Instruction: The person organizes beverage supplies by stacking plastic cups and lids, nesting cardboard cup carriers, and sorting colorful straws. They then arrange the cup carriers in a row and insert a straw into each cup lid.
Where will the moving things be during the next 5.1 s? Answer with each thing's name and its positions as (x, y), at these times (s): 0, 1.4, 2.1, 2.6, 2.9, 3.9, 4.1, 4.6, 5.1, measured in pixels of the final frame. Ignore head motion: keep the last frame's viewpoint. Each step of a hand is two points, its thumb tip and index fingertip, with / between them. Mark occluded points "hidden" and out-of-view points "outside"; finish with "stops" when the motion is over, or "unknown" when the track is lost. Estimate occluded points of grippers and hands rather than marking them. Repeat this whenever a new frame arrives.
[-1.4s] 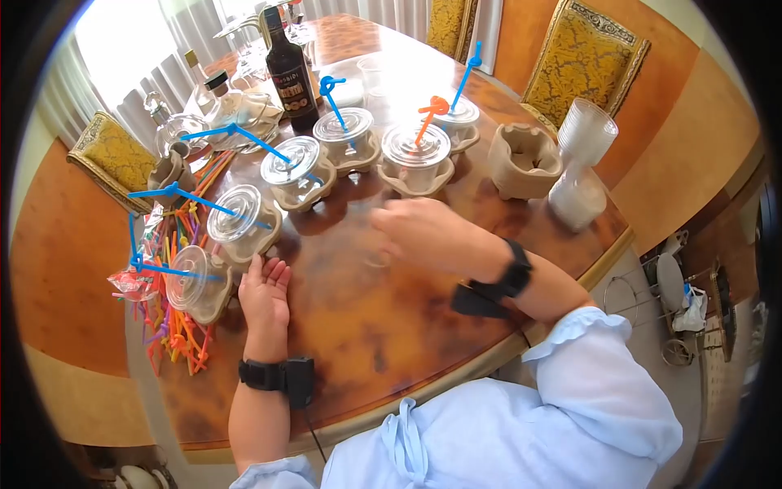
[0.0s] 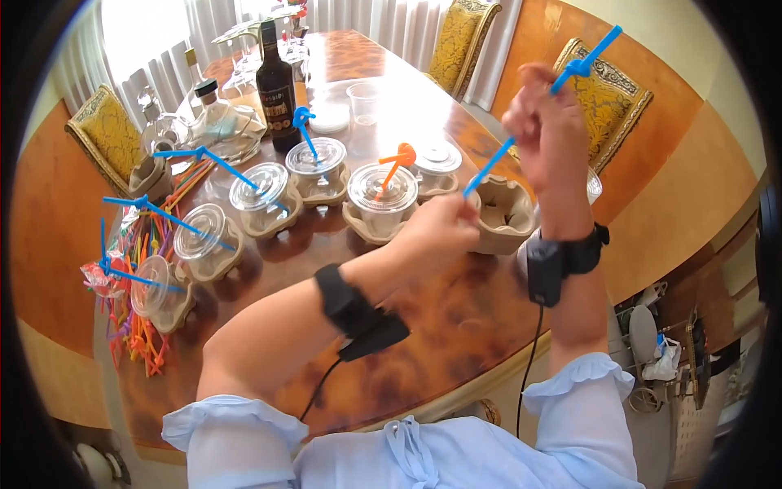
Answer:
blue knotted straw: (544, 104) (306, 88) (232, 139) (180, 172) (151, 171) (65, 212) (55, 214) (130, 322) hidden
orange knotted straw: (395, 167) (329, 149) (238, 147) (187, 186) (166, 206) (86, 257) (78, 254) hidden hidden
blue knotted straw: (305, 132) (301, 123) (231, 137) (180, 178) (151, 165) (64, 213) (53, 217) (134, 318) hidden
blue knotted straw: (210, 158) (210, 158) (211, 141) (146, 179) (120, 163) (48, 233) (41, 238) (122, 327) hidden
blue knotted straw: (149, 205) (149, 205) (149, 205) (149, 205) (139, 179) (64, 207) (53, 216) (132, 319) hidden
blue knotted straw: (110, 269) (110, 269) (110, 269) (110, 269) (110, 269) (61, 210) (51, 221) (131, 318) hidden
left hand: (468, 231)/(467, 208) (332, 204)/(322, 174) (293, 237)/(268, 187) (224, 268)/(196, 232) (239, 278)/(206, 241) (190, 319)/(155, 288) (193, 322)/(149, 291) (191, 332)/(146, 300) (172, 329)/(119, 305)
right hand: (528, 75)/(524, 66) (279, 107)/(286, 120) (211, 158)/(225, 158) (161, 212)/(173, 195) (129, 180)/(141, 178) (58, 221)/(63, 220) (62, 250)/(69, 243) (137, 302)/(123, 299) (133, 286)/(109, 276)

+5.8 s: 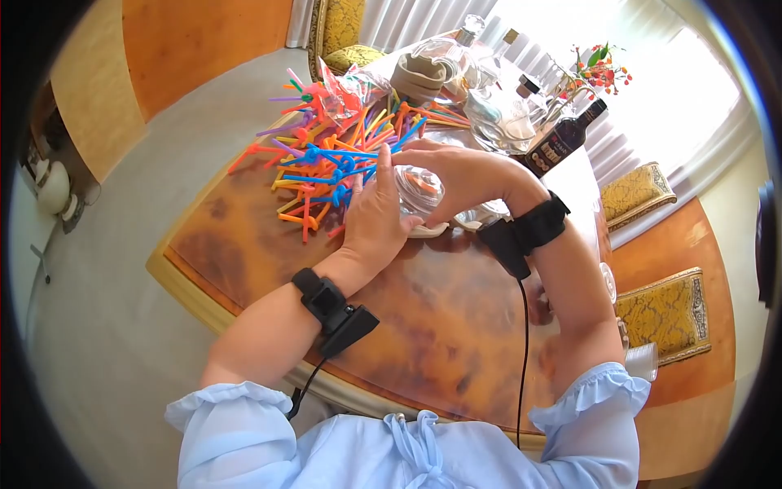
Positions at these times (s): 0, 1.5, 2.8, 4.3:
clear plastic lid: (417, 189) (551, 165) (565, 215) (583, 277)
clear plastic lid: hidden (550, 167) (564, 217) (582, 279)
clear plastic lid: (532, 202) (532, 202) (564, 219) (583, 279)
clear plastic lid: hidden hidden (564, 220) (583, 280)
clear plastic cup: (411, 205) (421, 190) stops
left hand: (415, 216)/(380, 141) (491, 271)/(484, 216) (537, 274)/(548, 259) (558, 309)/(567, 298)
right hand: (430, 225)/(387, 162) (544, 199)/(539, 141) (568, 243)/(569, 194) (581, 303)/(583, 253)

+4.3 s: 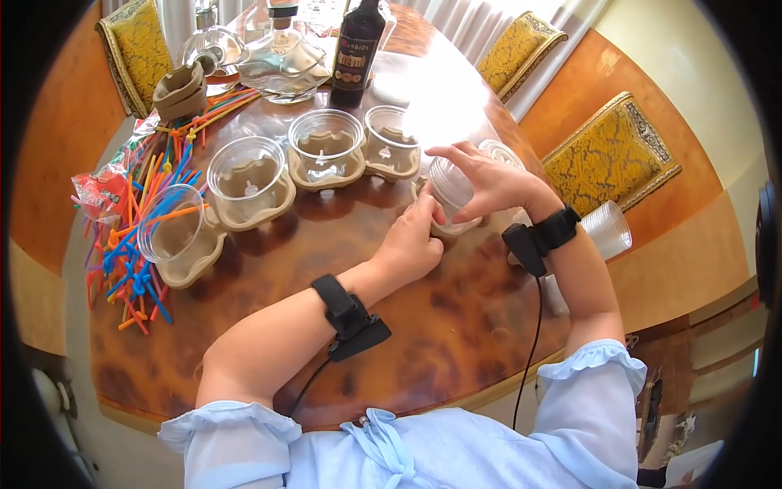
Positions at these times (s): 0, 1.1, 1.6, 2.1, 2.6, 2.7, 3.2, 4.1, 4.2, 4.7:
clear plastic lid: (453, 180) (457, 187) (483, 182) (625, 291) (586, 281) (587, 280) (593, 284) (590, 282) (590, 282) hidden
clear plastic lid: (452, 182) (455, 189) (480, 183) (619, 289) (580, 281) (581, 280) (587, 284) hidden hidden hidden
clear plastic lid: (451, 183) (455, 191) (481, 188) (617, 289) (580, 283) (582, 282) (588, 286) hidden hidden hidden
clear plastic lid: (450, 186) (452, 193) (477, 188) (614, 288) (577, 283) (579, 283) (584, 286) hidden hidden hidden
clear plastic lid: (448, 189) (453, 198) (479, 193) (617, 290) (581, 286) (583, 285) (591, 289) hidden hidden hidden
left hand: (430, 242)/(436, 222) (459, 244)/(430, 207) (456, 243)/(433, 196) (454, 243)/(424, 177) (493, 284)/(499, 244) (519, 309)/(528, 278) (582, 316)/(572, 271) (580, 323)/(575, 289) (572, 324)/(567, 300) (516, 251)/(505, 207)
right hand: (463, 215)/(433, 151) (463, 228)/(430, 162) (490, 219)/(449, 157) (605, 316)/(626, 259) (572, 303)/(593, 264) (571, 303)/(594, 264) (574, 308)/(601, 271) (587, 308)/(621, 274) (598, 303)/(629, 265) (510, 194)/(485, 134)

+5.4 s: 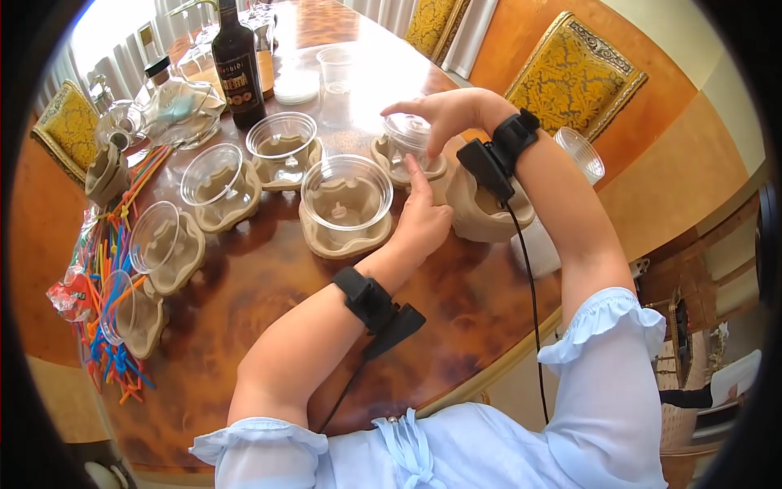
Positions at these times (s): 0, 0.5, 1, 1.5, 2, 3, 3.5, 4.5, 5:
clear plastic lid: (409, 127) (526, 109) (554, 220) (557, 220) (556, 229) (556, 229) hidden hidden hidden
clear plastic cup: (216, 182) (216, 182) (216, 182) (216, 182) (216, 182) (216, 182) (216, 182) (216, 182) (176, 153)
clear plastic cup: (282, 144) (282, 144) (282, 144) (282, 144) (282, 144) (282, 144) (282, 144) (205, 156) (180, 141)
clear plastic cup: (347, 199) (347, 199) (347, 199) (347, 199) (347, 199) (342, 201) (273, 115) (206, 144) (182, 130)
clear plastic cup: (408, 147) (408, 147) (408, 147) (408, 147) (423, 149) (346, 190) (275, 106) (205, 135) (183, 121)
left hand: (444, 209)/(407, 154) (448, 226)/(415, 164) (423, 316)/(422, 249) (328, 305)/(315, 258) (321, 295)/(308, 257) (330, 302)/(324, 251) (336, 304)/(326, 251) (280, 265)/(236, 221) (274, 264)/(238, 220)
right hand: (434, 155)/(385, 112) (540, 176)/(531, 83) (554, 252)/(572, 215) (545, 239)/(563, 211) (423, 158)/(419, 151) (349, 241)/(345, 226) (283, 125)/(281, 123) (212, 170)/(209, 168) (179, 179)/(179, 173)

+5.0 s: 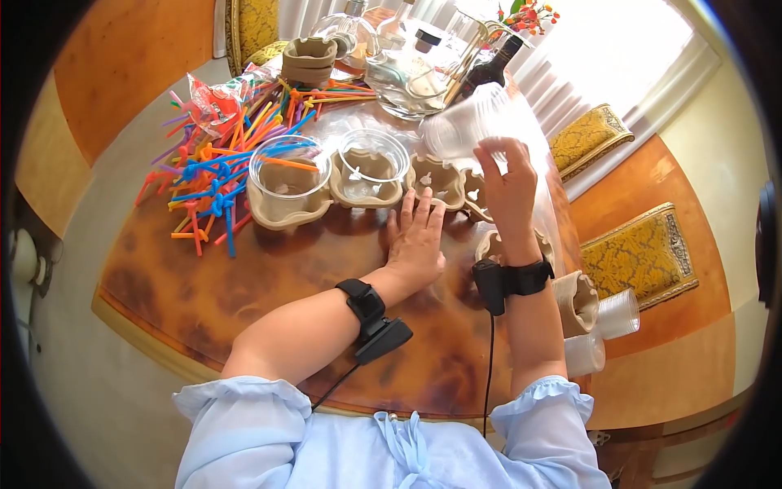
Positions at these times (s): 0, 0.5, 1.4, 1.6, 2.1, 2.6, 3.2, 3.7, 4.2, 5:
clear plastic cup: (290, 175) (290, 175) (283, 186) (291, 169) (647, 217) (631, 311) hidden hidden hidden hidden
clear plastic cup: (371, 163) (371, 163) (285, 178) (293, 161) (652, 218) (635, 311) hidden hidden hidden hidden
clear plastic cup: (457, 128) (373, 162) (285, 174) (294, 157) (655, 218) (638, 309) hidden hidden hidden hidden
clear plastic cup: (466, 125) (376, 158) (287, 169) (297, 152) (657, 217) (640, 308) hidden hidden hidden hidden
clear plastic cup: (473, 121) (377, 155) (287, 164) (297, 148) (660, 218) (643, 307) hidden hidden hidden hidden
clear plastic cup: (479, 117) (379, 151) (278, 161) (288, 144) (670, 221) (649, 307) hidden hidden hidden hidden
cardboard cup carrier: (290, 193) (290, 193) (290, 193) (290, 193) (290, 193) (290, 193) (290, 193) (296, 200) (298, 207) (305, 216)
cardboard cup carrier: (503, 253) (503, 253) (503, 253) (503, 253) (503, 253) (503, 253) (503, 253) (503, 253) (503, 253) (565, 234)
left hand: (436, 253)/(440, 205) (409, 269)/(411, 215) (362, 266)/(361, 220) (366, 269)/(359, 216) (363, 269)/(369, 204) (363, 269)/(373, 207) (359, 267)/(356, 211) (363, 273)/(358, 222) (352, 260)/(359, 209) (335, 258)/(346, 233)
right hand: (474, 155)/(478, 152) (381, 189)/(382, 179) (294, 202)/(283, 183) (303, 191)/(300, 173) (649, 270)/(661, 268) (643, 319)/(654, 314) (363, 177)/(357, 167) (264, 152)/(266, 152) (484, 203)/(485, 187) (559, 262)/(558, 255)

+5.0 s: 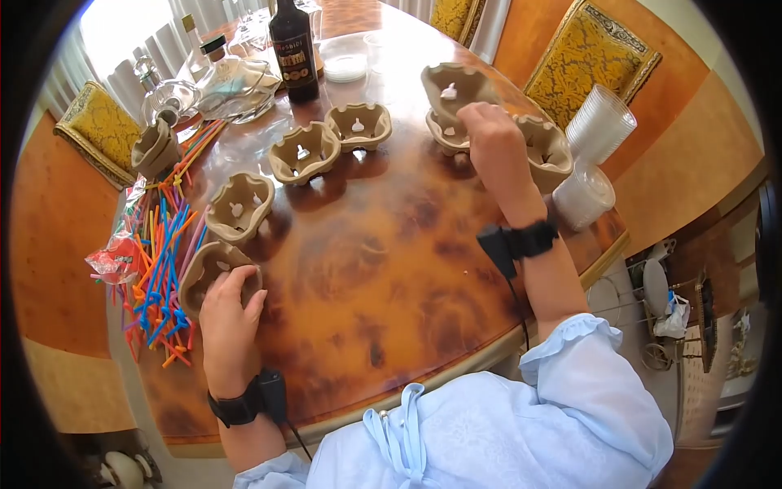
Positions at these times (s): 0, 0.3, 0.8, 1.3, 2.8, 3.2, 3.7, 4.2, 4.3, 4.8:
cardboard cup carrier: (217, 280) (217, 281) (208, 276) (208, 280) (242, 285) (242, 285) (276, 300) (320, 301) (324, 295) (328, 301)
cardboard cup carrier: (304, 153) (304, 153) (304, 153) (304, 153) (368, 235) (356, 256) (362, 222) (355, 217) (356, 214) (342, 274)
cardboard cup carrier: (358, 126) (358, 126) (358, 126) (358, 126) (447, 159) (365, 220) (375, 210) (377, 198) (378, 195) (359, 258)
cardboard cup carrier: (459, 94) (460, 124) (434, 99) (356, 116) (451, 151) (367, 210) (377, 203) (382, 189) (384, 186) (362, 247)
cardboard cup carrier: (451, 132) (451, 132) (430, 106) (353, 121) (448, 156) (364, 218) (369, 211) (368, 201) (370, 198) (353, 259)
left hand: (257, 294)/(249, 269) (262, 296)/(252, 269) (266, 302)/(255, 271) (268, 303)/(254, 273) (391, 272)/(381, 243) (211, 285)/(187, 266) (258, 303)/(237, 272) (293, 301)/(291, 299) (298, 299)/(299, 298) (308, 307)/(324, 308)
right hand: (468, 129)/(461, 123) (460, 140)/(454, 137) (439, 127)/(429, 124) (357, 146)/(354, 135) (457, 186)/(446, 175) (378, 258)/(366, 249) (391, 247)/(376, 241) (379, 255)/(360, 243) (378, 256)/(356, 243) (361, 305)/(344, 294)

